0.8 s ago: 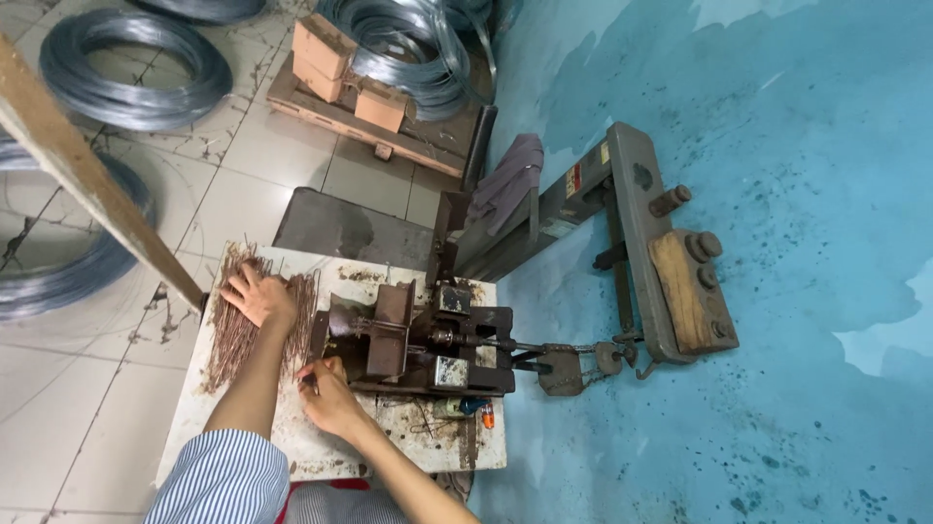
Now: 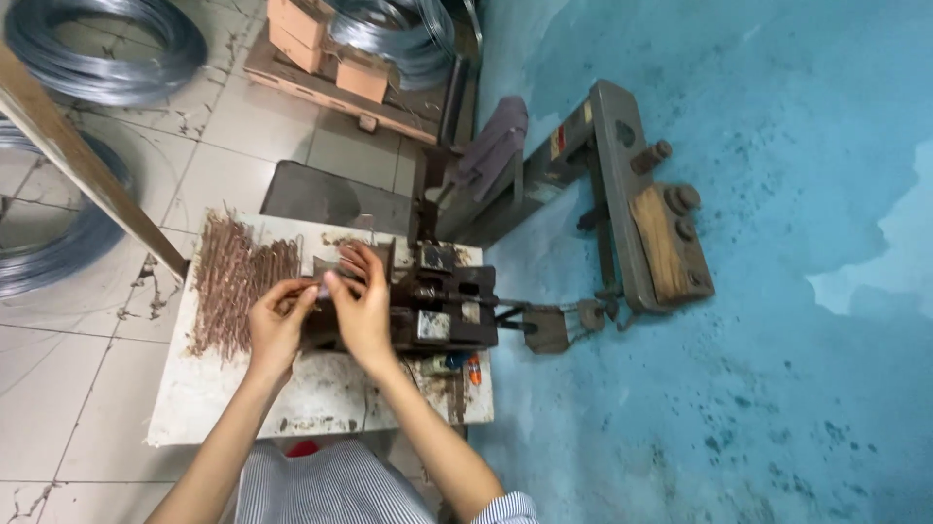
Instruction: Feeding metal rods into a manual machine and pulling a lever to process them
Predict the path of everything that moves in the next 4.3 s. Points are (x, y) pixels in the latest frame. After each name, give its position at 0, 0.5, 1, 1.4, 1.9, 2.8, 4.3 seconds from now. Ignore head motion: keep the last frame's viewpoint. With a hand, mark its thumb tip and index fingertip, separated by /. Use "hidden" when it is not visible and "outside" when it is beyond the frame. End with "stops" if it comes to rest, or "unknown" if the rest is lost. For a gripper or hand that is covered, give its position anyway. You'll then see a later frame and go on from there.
thin copper-colored rods: (327, 282) (390, 279) (390, 281) (380, 281) (389, 285) (394, 286) hidden
left hand: (317, 287)/(312, 278) (353, 313)/(361, 308) (331, 306)/(340, 300) (330, 306)/(337, 299) (360, 321)/(379, 282) (359, 325)/(383, 284) (385, 335)/(398, 280)
right hand: (326, 275)/(356, 243) (429, 285)/(428, 278) (435, 289)/(432, 282) (418, 290)/(415, 279) (422, 295)/(435, 272) (375, 352)/(378, 340) (514, 296)/(510, 301)

